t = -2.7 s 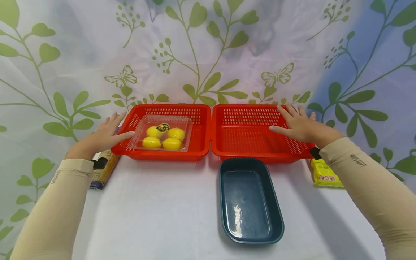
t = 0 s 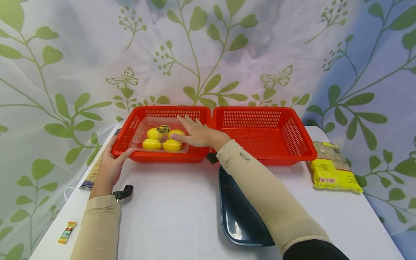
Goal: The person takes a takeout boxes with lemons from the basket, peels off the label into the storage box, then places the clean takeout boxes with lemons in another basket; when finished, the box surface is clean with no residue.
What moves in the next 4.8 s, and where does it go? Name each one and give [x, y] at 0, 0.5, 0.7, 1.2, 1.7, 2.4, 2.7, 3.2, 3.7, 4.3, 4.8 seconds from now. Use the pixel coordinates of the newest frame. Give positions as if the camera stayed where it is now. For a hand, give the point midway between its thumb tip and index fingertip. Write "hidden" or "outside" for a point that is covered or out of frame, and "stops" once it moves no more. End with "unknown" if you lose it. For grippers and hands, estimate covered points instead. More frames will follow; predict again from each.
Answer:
round black and gold sticker label: [163, 129] [163, 129] [163, 129] [163, 129] [163, 129] [163, 130] [162, 130] [162, 129] [161, 126] [165, 121] [165, 121]
right hand: [177, 127] [172, 131] [172, 130] [178, 128] [181, 129] [180, 130] [181, 130] [180, 129] [181, 126] [186, 122] [187, 121]

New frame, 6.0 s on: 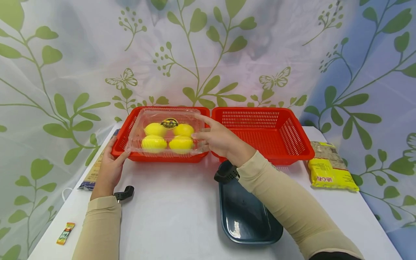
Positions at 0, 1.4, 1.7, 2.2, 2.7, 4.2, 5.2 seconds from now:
clear plastic takeout box with lemons: [168, 133] [169, 161] [170, 169] [173, 186] [174, 193] [174, 188] [174, 188]
round black and gold sticker label: [170, 123] [171, 152] [172, 160] [174, 177] [174, 185] [175, 180] [176, 181]
left hand: [124, 141] [124, 142] [124, 142] [124, 142] [125, 142] [124, 142] [123, 156]
right hand: [195, 124] [202, 151] [204, 159] [206, 175] [203, 182] stops

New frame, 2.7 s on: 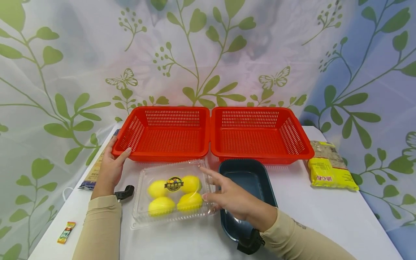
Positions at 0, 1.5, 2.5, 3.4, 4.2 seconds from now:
left hand: [125, 142] [125, 142] [123, 156] [151, 178] [156, 179]

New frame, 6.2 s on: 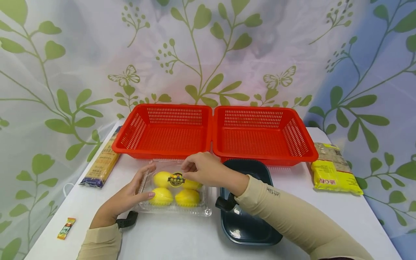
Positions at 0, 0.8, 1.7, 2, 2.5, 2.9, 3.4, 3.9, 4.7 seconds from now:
round black and gold sticker label: [176, 180] [177, 180] [176, 182] [176, 185] [194, 188] [218, 190] [242, 199] stops
right hand: [185, 175] [178, 178] [179, 178] [179, 181] [200, 183] [224, 185] [247, 193] [247, 193] [243, 183]

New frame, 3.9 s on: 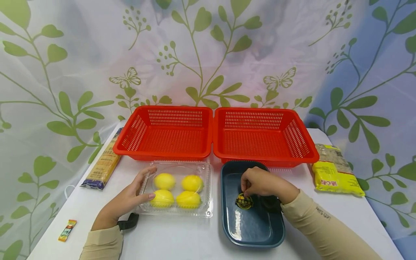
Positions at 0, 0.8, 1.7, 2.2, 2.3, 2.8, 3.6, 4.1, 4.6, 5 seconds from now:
right hand: [248, 194] [244, 184] [265, 165] [283, 159] [286, 158] [298, 156] [306, 157] stops

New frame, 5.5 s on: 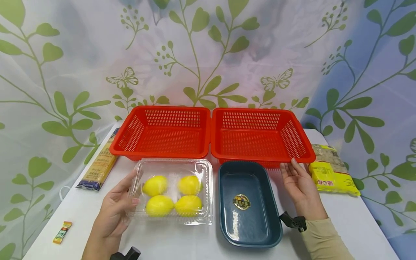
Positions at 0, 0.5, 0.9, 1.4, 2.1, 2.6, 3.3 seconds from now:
clear plastic takeout box with lemons: [172, 191] [181, 175] [193, 150] [229, 134] [256, 130] [255, 134] [257, 139]
left hand: [140, 185] [145, 166] [159, 143] [197, 124] [234, 113] [238, 115] [241, 128]

